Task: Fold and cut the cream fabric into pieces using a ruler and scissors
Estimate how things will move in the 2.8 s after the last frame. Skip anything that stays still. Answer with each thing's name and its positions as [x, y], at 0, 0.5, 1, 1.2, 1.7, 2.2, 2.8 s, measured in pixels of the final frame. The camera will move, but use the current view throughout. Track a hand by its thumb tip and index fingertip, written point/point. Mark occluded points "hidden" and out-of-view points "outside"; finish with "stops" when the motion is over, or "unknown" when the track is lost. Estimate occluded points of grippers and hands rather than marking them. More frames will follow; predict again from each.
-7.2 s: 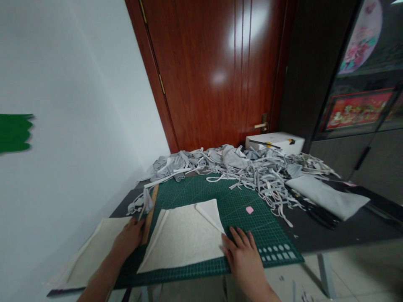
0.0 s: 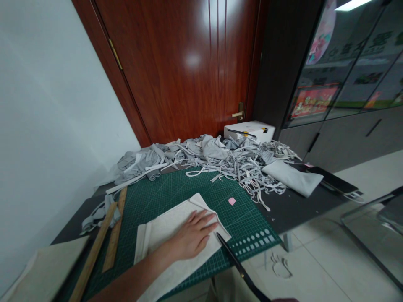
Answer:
large black scissors: hidden hidden hidden [228, 188] [200, 189] [197, 188] [209, 186]
left hand: [206, 238]/[219, 227] [212, 225]/[219, 220] [211, 228]/[220, 221] [211, 228]/[219, 221] [212, 230]/[218, 221] stops

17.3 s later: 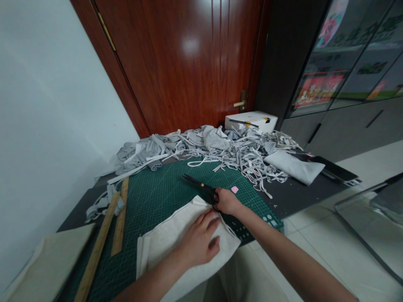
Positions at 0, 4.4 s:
left hand: [216, 240]/[222, 221] [215, 230]/[219, 212]

